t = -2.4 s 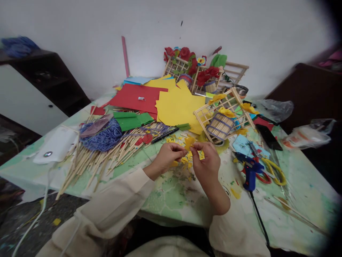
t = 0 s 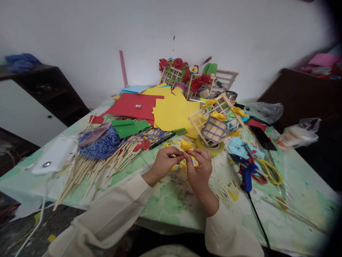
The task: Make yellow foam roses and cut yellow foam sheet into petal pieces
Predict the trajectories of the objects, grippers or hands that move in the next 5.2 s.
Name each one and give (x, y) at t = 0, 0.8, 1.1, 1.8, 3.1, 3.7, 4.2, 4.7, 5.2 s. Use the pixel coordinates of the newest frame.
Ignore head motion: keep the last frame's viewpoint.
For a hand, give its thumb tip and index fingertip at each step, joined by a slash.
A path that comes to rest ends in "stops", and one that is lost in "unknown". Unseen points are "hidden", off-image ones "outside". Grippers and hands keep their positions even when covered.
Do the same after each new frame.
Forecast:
yellow foam rose on a thin stem: (185, 146) (188, 157) (188, 159) (186, 152) (190, 152) (189, 153) (186, 154) (189, 155) (190, 159)
right hand: (187, 154)/(186, 153) (191, 161)/(187, 163) (191, 161)/(187, 164) (194, 160)/(195, 155) (199, 158)/(196, 159) (200, 159)/(194, 159) (200, 155)/(196, 153) (191, 159)/(189, 164) (194, 157)/(189, 154)

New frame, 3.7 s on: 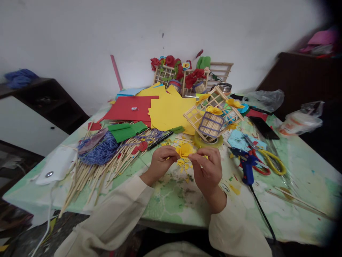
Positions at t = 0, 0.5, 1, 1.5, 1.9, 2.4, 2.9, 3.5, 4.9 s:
yellow foam rose on a thin stem: (184, 151) (182, 152) (185, 153) (185, 157) (169, 138) (182, 144) (184, 149) (184, 160) (155, 128)
left hand: (181, 157)/(181, 158) (178, 156)/(179, 156) (181, 157)/(183, 158) (180, 159)/(182, 160) (175, 149)/(172, 147) (183, 156)/(181, 156) (185, 159)/(182, 158) (183, 164)/(183, 162) (161, 139)/(157, 136)
right hand: (195, 157)/(188, 156) (195, 152)/(191, 150) (187, 157)/(185, 162) (190, 155)/(185, 152) (185, 154)/(183, 154) (184, 155)/(180, 155) (185, 155)/(182, 156) (188, 156)/(184, 156) (208, 146)/(207, 145)

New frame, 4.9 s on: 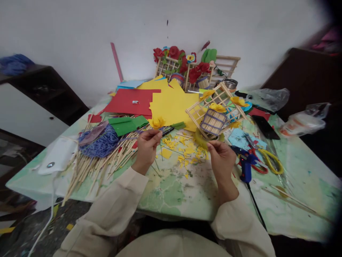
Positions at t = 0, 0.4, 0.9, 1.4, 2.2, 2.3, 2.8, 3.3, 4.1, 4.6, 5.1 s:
yellow foam rose on a thin stem: (157, 124) (163, 125) (174, 134) (178, 138) (184, 148) (183, 147) (184, 148) (186, 150) (182, 141) (183, 143) (186, 145)
thin wooden toothpick: hidden (184, 144) (183, 153) (183, 152) hidden hidden hidden hidden (184, 152) stops
left hand: (162, 135)/(159, 132) (167, 136)/(163, 135) (176, 143)/(173, 142) (181, 148)/(178, 146) (181, 152)/(180, 152) (181, 152)/(180, 150) (183, 153)/(181, 152) (183, 153)/(182, 153) (184, 153)/(180, 151) (185, 154)/(181, 153) (186, 156)/(182, 154)
right hand: (210, 143)/(209, 142) (191, 150)/(185, 147) (193, 145)/(192, 145) (187, 156)/(183, 151) (190, 154)/(190, 155) (190, 154)/(190, 155) (190, 157)/(185, 159) (186, 160)/(181, 161) (188, 156)/(187, 157) (190, 154)/(188, 156) (185, 154)/(184, 152)

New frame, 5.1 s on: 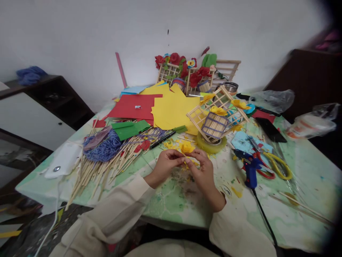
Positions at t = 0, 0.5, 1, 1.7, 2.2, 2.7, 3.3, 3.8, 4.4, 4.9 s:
yellow foam rose on a thin stem: (186, 148) (191, 153) (189, 157) (189, 159) (189, 162) (187, 164) (178, 146) (171, 133) (177, 137) (177, 138)
thin wooden toothpick: (184, 155) (191, 160) hidden hidden hidden hidden (198, 150) (188, 156) (187, 158) hidden
left hand: (187, 160)/(183, 158) (189, 163)/(186, 162) (190, 167)/(187, 164) (191, 168)/(189, 165) (187, 166)/(188, 164) (188, 168)/(185, 171) (180, 154)/(178, 154) (172, 145)/(170, 144) (178, 148)/(175, 148) (177, 148)/(174, 148)
right hand: (186, 158)/(185, 156) (186, 158)/(184, 156) (186, 162)/(185, 163) (186, 163)/(186, 164) (189, 163)/(186, 166) (190, 167)/(188, 165) (203, 153)/(202, 151) (195, 160)/(191, 157) (196, 160)/(193, 166) (226, 176)/(226, 177)

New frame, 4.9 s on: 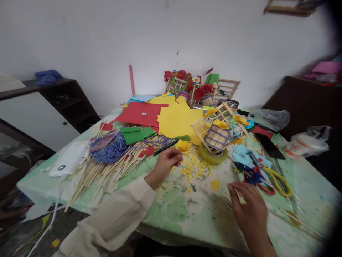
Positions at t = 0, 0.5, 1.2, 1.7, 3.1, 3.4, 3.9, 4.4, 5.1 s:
yellow foam rose on a thin stem: (183, 146) (184, 150) (184, 149) (183, 151) (187, 151) stops
blue hot glue gun: (251, 176) (249, 177) (207, 175) (203, 184) (203, 178) stops
left hand: (182, 155)/(180, 155) (183, 157)/(180, 156) (184, 157)/(180, 158) (182, 157)/(181, 156) (187, 160)/(184, 161) stops
right hand: (228, 187)/(228, 187) (236, 180)/(245, 188) (201, 179)/(205, 177) (200, 185)/(201, 180) (196, 181)/(201, 179) stops

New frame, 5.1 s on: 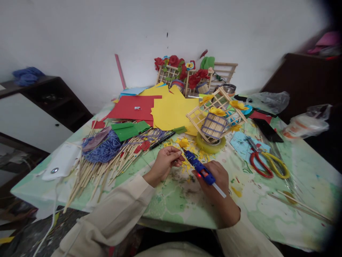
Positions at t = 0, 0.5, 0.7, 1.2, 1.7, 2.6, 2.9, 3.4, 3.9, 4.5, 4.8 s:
yellow foam rose on a thin stem: (183, 143) (183, 143) (184, 144) (182, 143) (174, 135) (172, 135) (174, 136) (176, 137) stops
blue hot glue gun: (200, 169) (201, 169) (199, 170) (200, 169) (243, 153) (237, 164) stops
yellow foam petal: hidden hidden hidden hidden (215, 186) (215, 187) (213, 186) (198, 165) (181, 141) stops
left hand: (183, 152)/(180, 153) (183, 152)/(180, 153) (184, 153)/(181, 154) (181, 151)/(179, 153) (174, 146)/(172, 146) (173, 144)/(171, 144) (174, 146)/(172, 145) (175, 147)/(173, 147) stops
right hand: (195, 171)/(200, 171) (195, 171)/(200, 172) (193, 172)/(199, 172) (195, 171)/(200, 171) (234, 156)/(242, 158) (223, 188)/(215, 187) (218, 187)/(210, 188) (203, 167)/(204, 171) (183, 139)/(183, 140) (177, 145)/(177, 146) (179, 144)/(178, 146)

